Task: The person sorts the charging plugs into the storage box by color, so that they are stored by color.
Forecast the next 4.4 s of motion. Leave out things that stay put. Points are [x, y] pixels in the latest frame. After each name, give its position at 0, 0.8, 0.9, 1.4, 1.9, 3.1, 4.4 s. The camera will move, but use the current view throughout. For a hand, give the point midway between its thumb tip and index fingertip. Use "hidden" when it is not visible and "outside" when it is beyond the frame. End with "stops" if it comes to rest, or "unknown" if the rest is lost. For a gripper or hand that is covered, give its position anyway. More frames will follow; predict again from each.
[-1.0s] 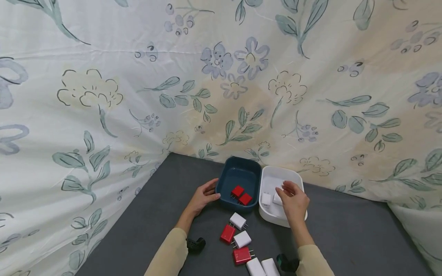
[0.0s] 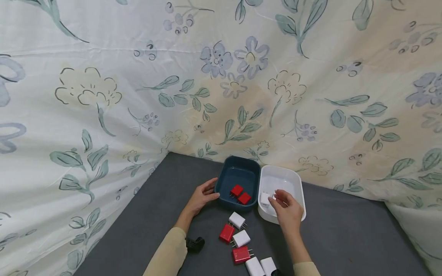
right hand: [275, 195] [275, 203] [275, 203] [273, 208] [269, 213] [258, 225] [263, 241]

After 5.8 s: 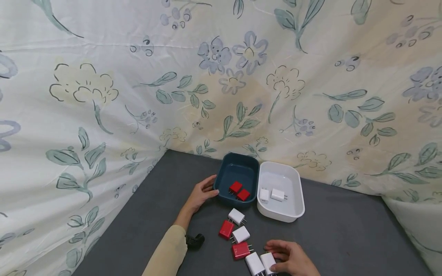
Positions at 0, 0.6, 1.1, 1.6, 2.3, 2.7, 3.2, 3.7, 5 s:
white charging plug: [268, 263] [269, 262] [267, 258] [266, 249] [267, 239] [268, 235] [268, 229] [271, 222] [276, 209]
right hand: [270, 258] [272, 260] [271, 257] [270, 247] [270, 238] [271, 233] [271, 228] [275, 220] [279, 209]

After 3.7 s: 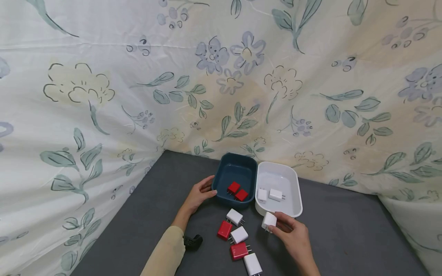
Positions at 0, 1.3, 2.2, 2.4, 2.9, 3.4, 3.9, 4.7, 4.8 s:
white charging plug: [269, 222] [274, 209] [275, 206] [276, 204] [276, 201] [276, 199] [278, 199] stops
right hand: [273, 220] [277, 209] [279, 206] [279, 205] [279, 202] [279, 200] [281, 199] stops

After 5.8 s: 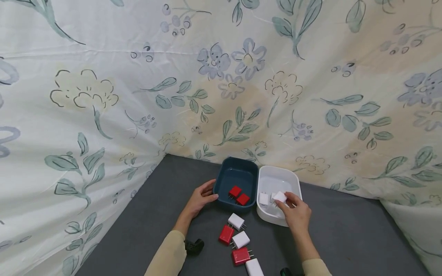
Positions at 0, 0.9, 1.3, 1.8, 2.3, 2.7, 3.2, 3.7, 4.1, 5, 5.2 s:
white charging plug: [280, 198] [277, 207] stops
right hand: [283, 198] [289, 197] [290, 198] [290, 199] [288, 200] [288, 203] [285, 205] [283, 208] [281, 209] [274, 214] [274, 216]

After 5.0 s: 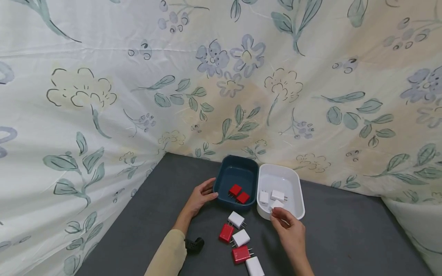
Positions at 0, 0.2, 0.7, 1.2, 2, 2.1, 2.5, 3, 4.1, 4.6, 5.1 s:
right hand: [274, 213] [274, 215] [270, 222] [266, 228] [260, 240] [260, 240] [260, 244] [258, 249] [260, 259] stops

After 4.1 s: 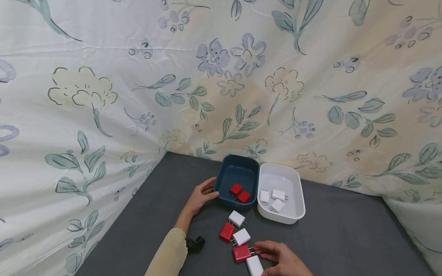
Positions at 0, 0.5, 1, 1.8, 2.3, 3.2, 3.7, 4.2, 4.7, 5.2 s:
white charging plug: [254, 266] [254, 266] [255, 265] [254, 265] [255, 263] [256, 263] [256, 262] [256, 262] [256, 259] [255, 252]
right hand: [260, 258] [260, 259] [259, 259] [258, 259] [259, 258] [261, 257] [262, 255] [262, 255] [263, 253] [262, 247]

